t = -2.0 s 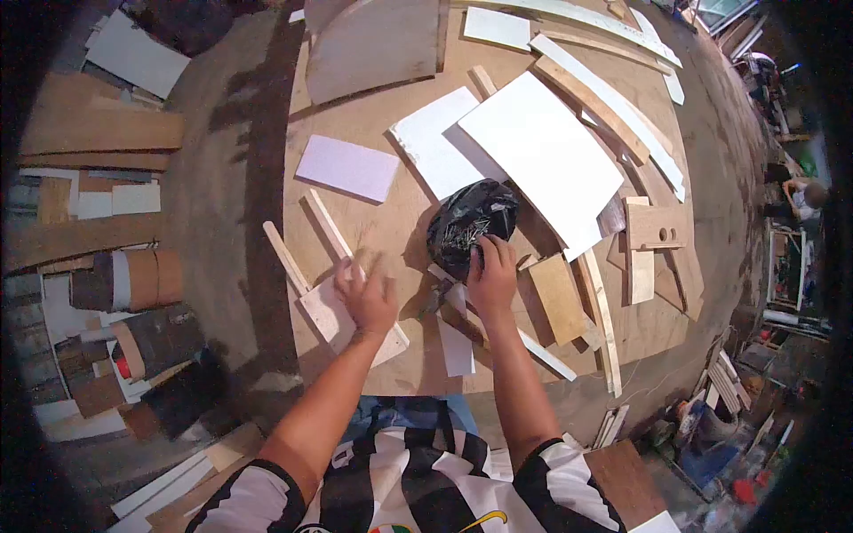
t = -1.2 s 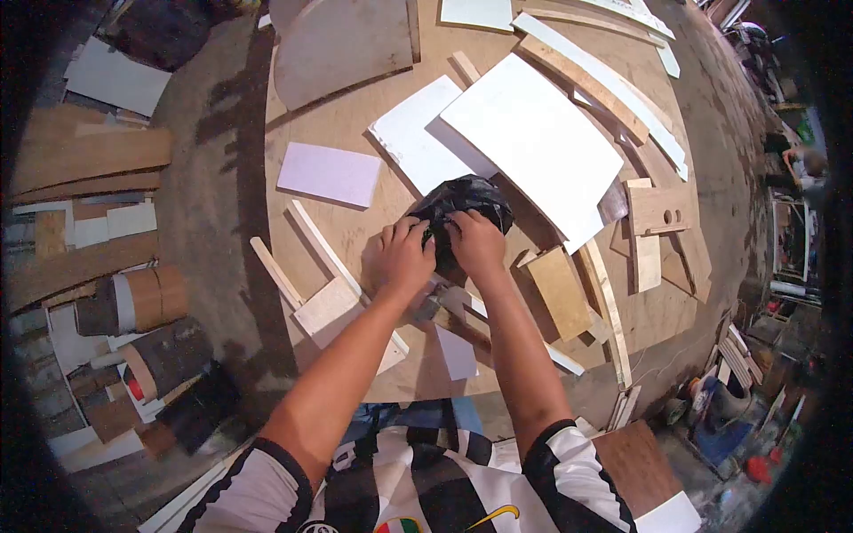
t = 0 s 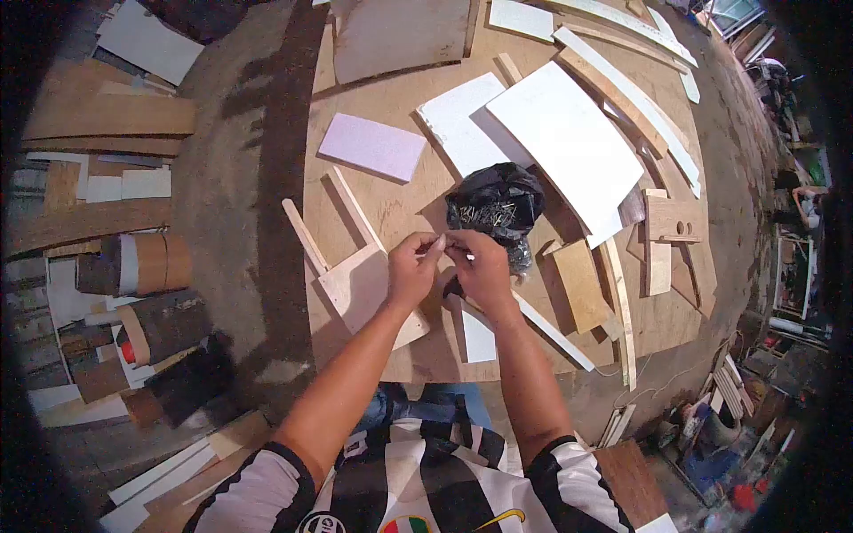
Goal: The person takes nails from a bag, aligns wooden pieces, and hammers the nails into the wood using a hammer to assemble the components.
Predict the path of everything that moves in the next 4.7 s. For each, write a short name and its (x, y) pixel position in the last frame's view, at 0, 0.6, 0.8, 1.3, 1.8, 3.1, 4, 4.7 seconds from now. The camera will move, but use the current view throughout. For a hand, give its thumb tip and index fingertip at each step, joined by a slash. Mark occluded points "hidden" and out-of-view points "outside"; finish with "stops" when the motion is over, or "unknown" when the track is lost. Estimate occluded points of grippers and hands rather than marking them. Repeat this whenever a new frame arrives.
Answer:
left hand: (441, 240)/(439, 239) (473, 241)/(470, 230) (473, 223)/(468, 209) (473, 225)/(481, 203) (492, 220)/(482, 208) (477, 219)/(475, 210) (494, 211)/(488, 212) (485, 245)/(481, 224)
right hand: (453, 251)/(452, 236) (500, 222)/(503, 205) (501, 210)/(512, 193) (498, 204)/(506, 199) (505, 213)/(502, 214) (518, 216)/(520, 224) (520, 213)/(518, 214) (507, 249)/(506, 238)

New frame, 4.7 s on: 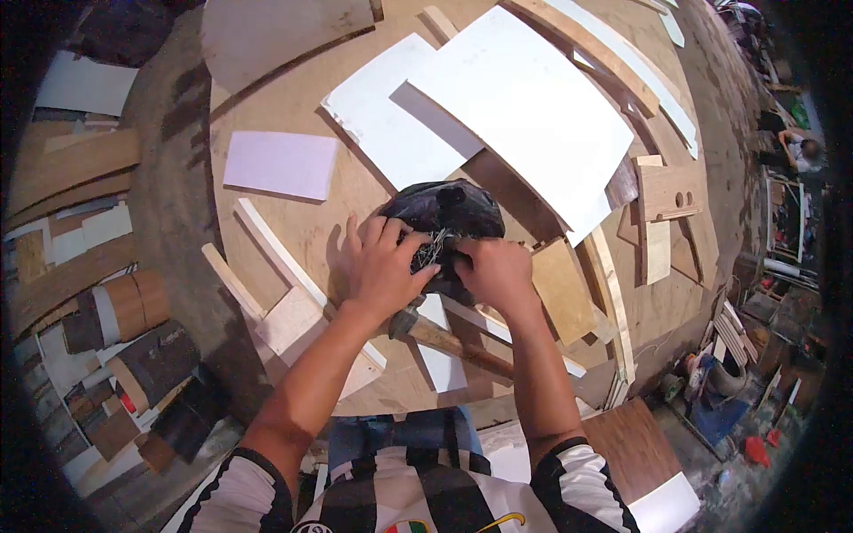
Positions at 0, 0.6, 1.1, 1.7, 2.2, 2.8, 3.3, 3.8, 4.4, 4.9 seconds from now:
small metal nail: hidden hidden hidden hidden hidden hidden hidden (415, 272) (337, 340) (335, 333)
left hand: (433, 267)/(424, 241) (412, 240)/(414, 226) (414, 245)/(415, 227) (407, 236)/(402, 228) (405, 221)/(400, 213) (412, 236)/(409, 223) (401, 252)/(400, 237) (395, 284)/(396, 264) (339, 347)/(335, 341) (337, 340)/(331, 337)
right hand: (463, 265)/(462, 249) (469, 266)/(460, 245) (456, 265)/(453, 254) (453, 254)/(458, 246) (429, 254)/(440, 247) (453, 243)/(450, 246) (461, 245)/(464, 234) (440, 280)/(435, 266) (411, 349)/(420, 328) (454, 364)/(464, 355)

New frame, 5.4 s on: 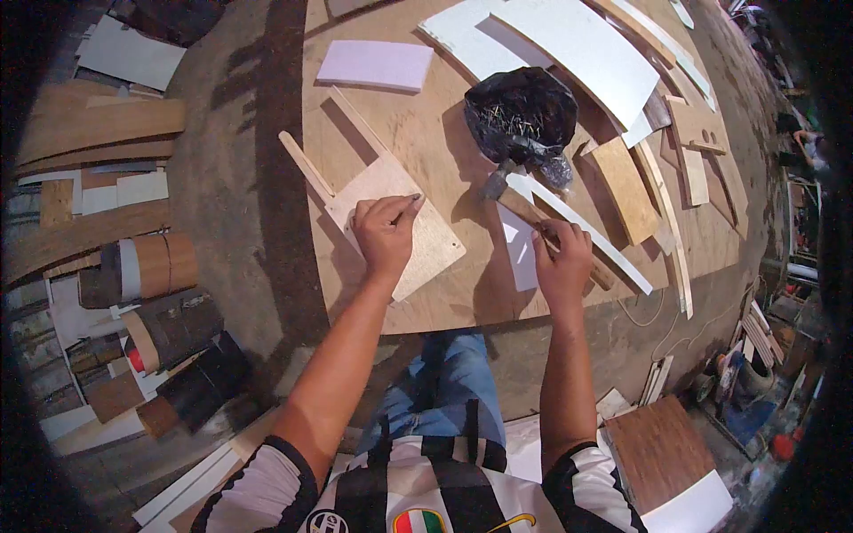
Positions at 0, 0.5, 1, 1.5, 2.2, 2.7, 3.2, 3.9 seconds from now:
wooden-handled hammer: (545, 228) (545, 226) (546, 227) (534, 232) (473, 230) (460, 234) (491, 238) (493, 222)
left hand: (420, 203)/(414, 200) (419, 202)/(412, 200) (419, 202)/(413, 199) (419, 203)/(416, 199) (417, 210)/(416, 201) (419, 209)/(415, 202) (389, 148)/(373, 128) (388, 142)/(366, 115)
right hand: (538, 236)/(548, 225) (536, 231)/(547, 215) (528, 228)/(542, 205) (528, 239)/(541, 213) (469, 254)/(464, 206) (463, 257)/(455, 213) (491, 266)/(491, 221) (500, 250)/(499, 206)

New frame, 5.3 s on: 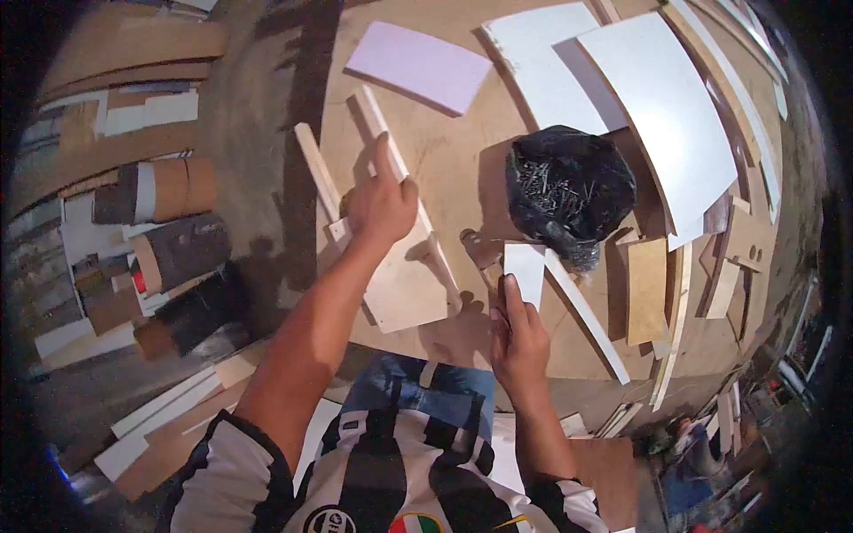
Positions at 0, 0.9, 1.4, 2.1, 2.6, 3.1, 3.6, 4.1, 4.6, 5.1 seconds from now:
wooden-handled hammer: (500, 290) (458, 304) (461, 299) (482, 324) (476, 300) (463, 303) (465, 297) (465, 295) stops
right hand: (500, 317)/(507, 279) (451, 337)/(448, 301) (451, 335)/(453, 301) (456, 347)/(460, 321) (458, 338)/(463, 302) (450, 341)/(458, 307) (455, 335)/(460, 298) (455, 329)/(459, 294) (458, 326)/(463, 293) (460, 322)/(461, 287)

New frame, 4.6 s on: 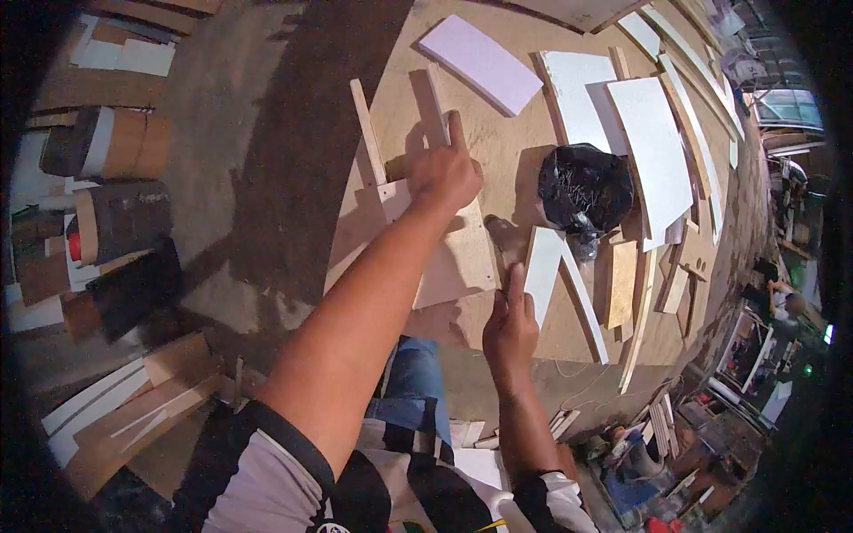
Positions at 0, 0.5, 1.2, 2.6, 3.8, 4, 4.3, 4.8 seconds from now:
wooden-handled hammer: (512, 269) (514, 269) (547, 278) (549, 276) (549, 276) (549, 276) (543, 271) (541, 272)
small metal nail: hidden hidden hidden hidden (497, 197) (445, 177) (451, 176) (457, 175)
left hand: (466, 159)/(446, 108) (468, 163)/(444, 116) (474, 159)/(464, 133) (553, 193)/(548, 176) (512, 197)/(507, 192) (458, 179)/(453, 175) (461, 181)/(455, 173) (465, 181)/(461, 174)
right hand: (499, 298)/(515, 263) (502, 294)/(515, 258) (535, 272)/(537, 250) (584, 186)/(581, 188) (548, 222)/(539, 225) (532, 250)/(555, 234) (522, 263)/(543, 247) (522, 267)/(542, 250)

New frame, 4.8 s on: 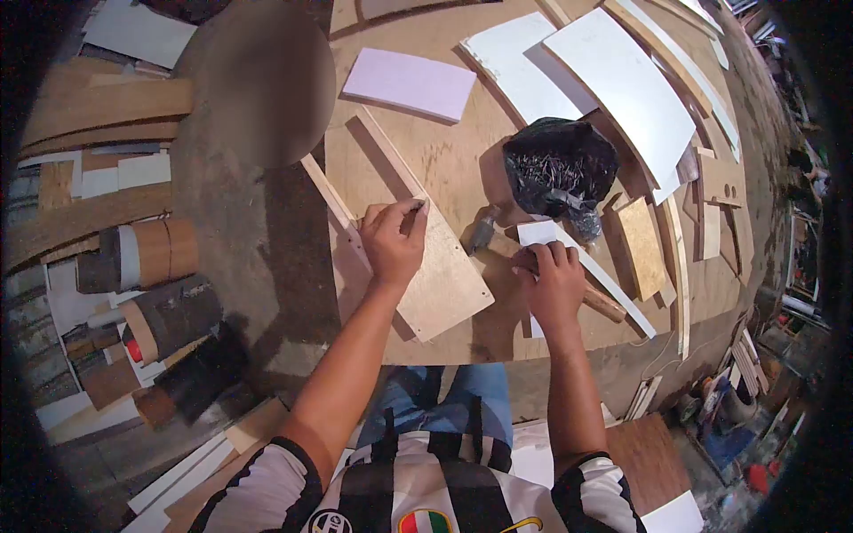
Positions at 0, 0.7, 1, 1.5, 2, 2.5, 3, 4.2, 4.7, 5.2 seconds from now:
wooden-handled hammer: (541, 269) (480, 254) (472, 253) (493, 254) (481, 255) (464, 255) (474, 251) (473, 258) (478, 253) (481, 254)
left hand: (424, 210)/(417, 204) (423, 217)/(421, 207) (423, 214)/(420, 206) (426, 220)/(422, 207) (430, 216)/(424, 211) (426, 218)/(420, 212) (394, 198)/(383, 188) (396, 201)/(384, 202) (391, 201)/(378, 197) (390, 199)/(378, 195)
right hand: (519, 271)/(535, 246) (476, 267)/(476, 216) (468, 266)/(464, 220) (486, 268)/(492, 223) (476, 271)/(482, 223) (466, 271)/(465, 227) (470, 275)/(475, 230) (465, 277)/(470, 236) (467, 274)/(477, 233) (473, 272)/(481, 233)

